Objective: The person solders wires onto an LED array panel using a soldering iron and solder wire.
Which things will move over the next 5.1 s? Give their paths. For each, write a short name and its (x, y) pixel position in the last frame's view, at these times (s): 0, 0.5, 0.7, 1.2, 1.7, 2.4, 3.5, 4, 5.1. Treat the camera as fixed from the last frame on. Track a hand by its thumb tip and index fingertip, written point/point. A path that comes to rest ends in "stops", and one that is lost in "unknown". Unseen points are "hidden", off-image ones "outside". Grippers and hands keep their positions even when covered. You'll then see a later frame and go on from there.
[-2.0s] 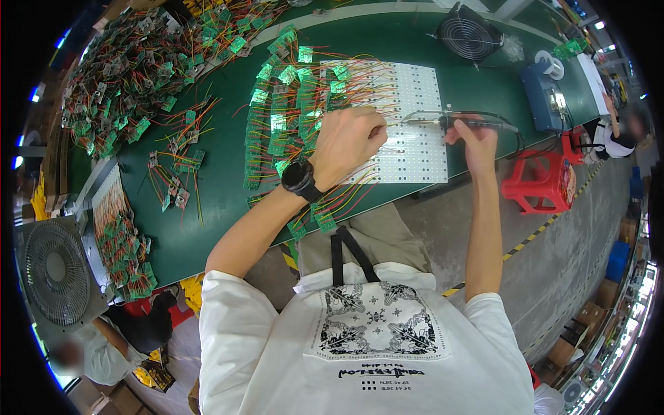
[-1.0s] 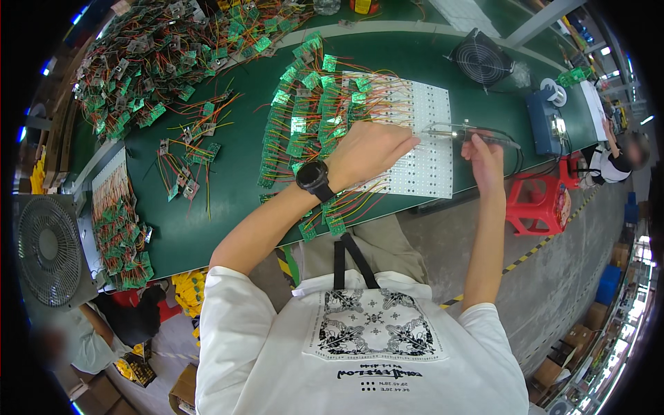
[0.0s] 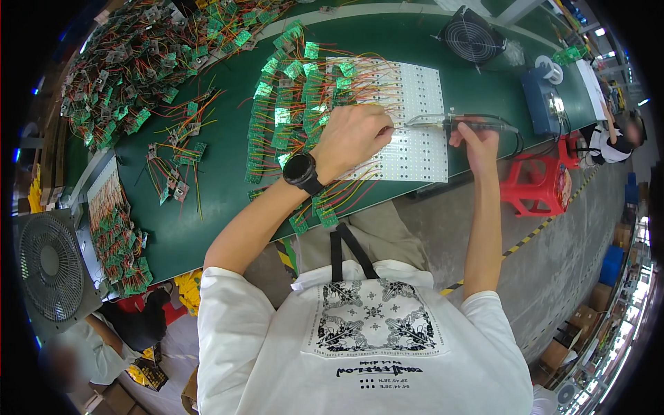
small green circuit board with wires: (198, 150) (198, 150) (198, 150) (198, 150) (204, 162) (215, 181) hidden hidden hidden
left hand: (388, 132)/(385, 128) (387, 131)/(382, 128) (389, 131)/(385, 127) (389, 133)/(386, 123) (199, 148)/(196, 172) (205, 163)/(207, 162) (388, 136)/(384, 133) stops

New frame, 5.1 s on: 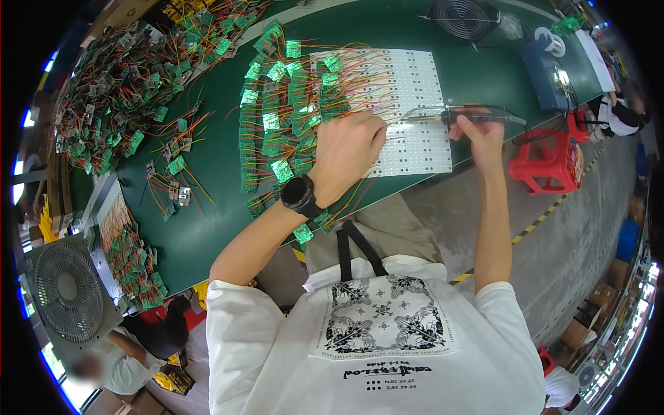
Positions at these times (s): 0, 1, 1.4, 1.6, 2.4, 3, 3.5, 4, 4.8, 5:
left hand: (381, 130)/(379, 128) (398, 136)/(393, 133) (390, 131)/(384, 128) (387, 131)/(384, 126) (385, 132)/(385, 127) (386, 132)/(386, 127) (375, 124)/(367, 106) (187, 145)/(179, 144) (200, 174)/(213, 170) (210, 180)/(221, 178)

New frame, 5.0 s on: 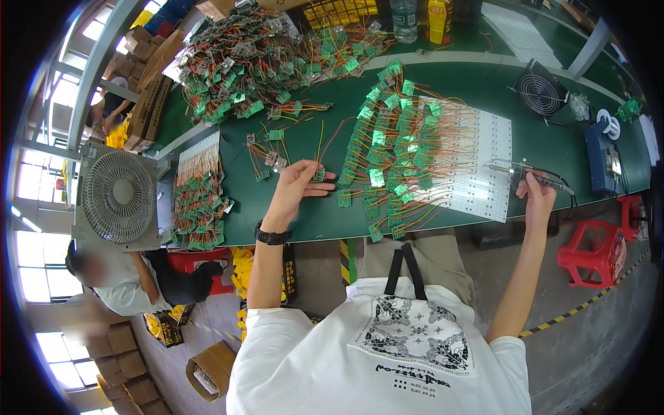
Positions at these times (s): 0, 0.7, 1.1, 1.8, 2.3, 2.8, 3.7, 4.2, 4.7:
left hand: (313, 164)/(321, 167) (372, 143)/(374, 139) (451, 172)/(457, 163) (480, 190)/(481, 185) (460, 181)/(459, 179) (459, 180)/(456, 178) (469, 179)/(468, 175) (467, 184)/(462, 183) (464, 184)/(463, 180)

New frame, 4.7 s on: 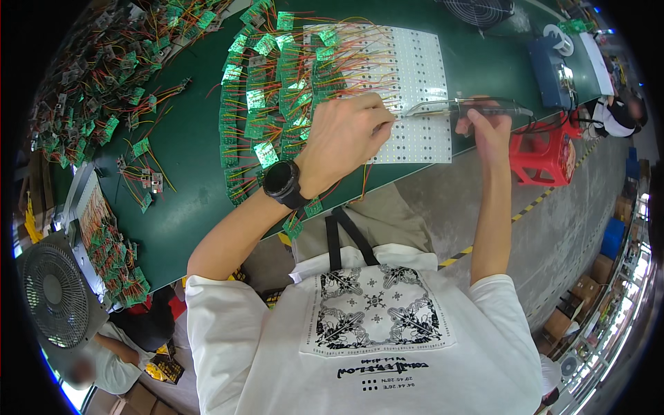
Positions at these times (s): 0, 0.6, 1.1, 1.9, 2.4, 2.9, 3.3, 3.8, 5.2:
soldering iron with solder feeder: (475, 107) (475, 108) (477, 108) (478, 99) (480, 99) (479, 95) stops
white LED array panel with wired boards: (386, 91) (386, 91) (386, 91) (386, 91) (386, 91) (386, 91) (386, 91) (372, 49) (375, 50)
small green circuit board with wires: (141, 147) (141, 147) (141, 147) (141, 147) (141, 147) (141, 147) (141, 147) (141, 147) (187, 158)
left hand: (388, 125)/(386, 120) (386, 124)/(383, 120) (386, 125)/(383, 120) (385, 232)/(368, 235) (362, 215)/(358, 217) (292, 187)/(276, 183) (376, 188)/(374, 153) (331, 132)/(321, 107) (188, 169)/(178, 182)
right hand: (470, 111)/(467, 99) (466, 113)/(464, 100) (470, 112)/(467, 100) (468, 99)/(464, 91) (468, 99)/(465, 90) (472, 93)/(468, 86) (473, 94)/(470, 86) (478, 92)/(473, 82) (481, 96)/(476, 86)

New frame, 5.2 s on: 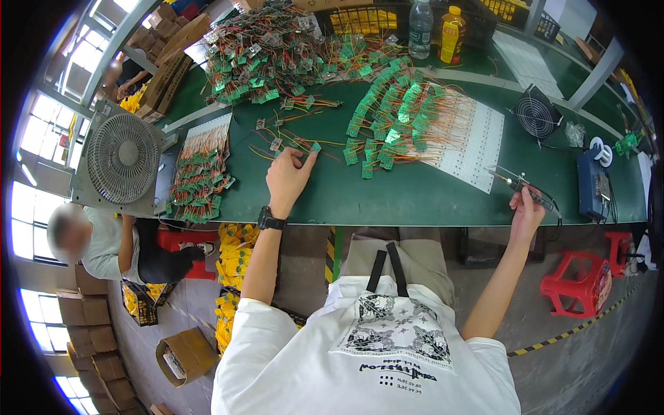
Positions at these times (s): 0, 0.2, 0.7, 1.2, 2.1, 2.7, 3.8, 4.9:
soldering iron with solder feeder: (527, 189) (528, 189) (528, 191) (531, 191) (523, 174) (512, 175) (513, 173) (519, 174)
small green circuit board with wires: (315, 148) (318, 144) (302, 177) hidden hidden hidden hidden hidden
left hand: (313, 155)/(299, 160) (315, 143)/(303, 146) (300, 167)/(301, 162) (393, 142)/(399, 140) (449, 152)/(451, 150) (449, 151)/(450, 150) (451, 151)/(451, 150) (455, 162)/(449, 158)
right hand: (525, 189)/(524, 181) (525, 188)/(524, 182) (525, 190)/(524, 182) (529, 189)/(528, 182) (517, 171)/(516, 168) (505, 173)/(506, 169) (505, 171)/(506, 168) (512, 172)/(512, 167)

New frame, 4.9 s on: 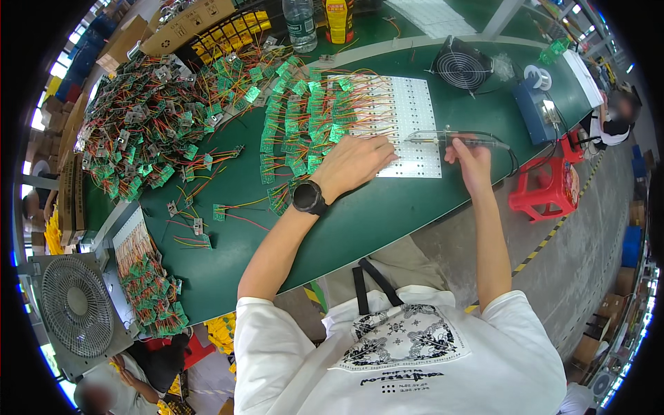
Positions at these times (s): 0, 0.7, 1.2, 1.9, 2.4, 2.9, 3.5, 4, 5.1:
left hand: (393, 161)/(384, 157) (388, 154)/(383, 152) (388, 154)/(382, 150) (388, 153)/(383, 150) (370, 142)/(365, 128) (232, 217)/(230, 206) (349, 180)/(352, 177) (384, 159)/(384, 156) (386, 162)/(384, 160)

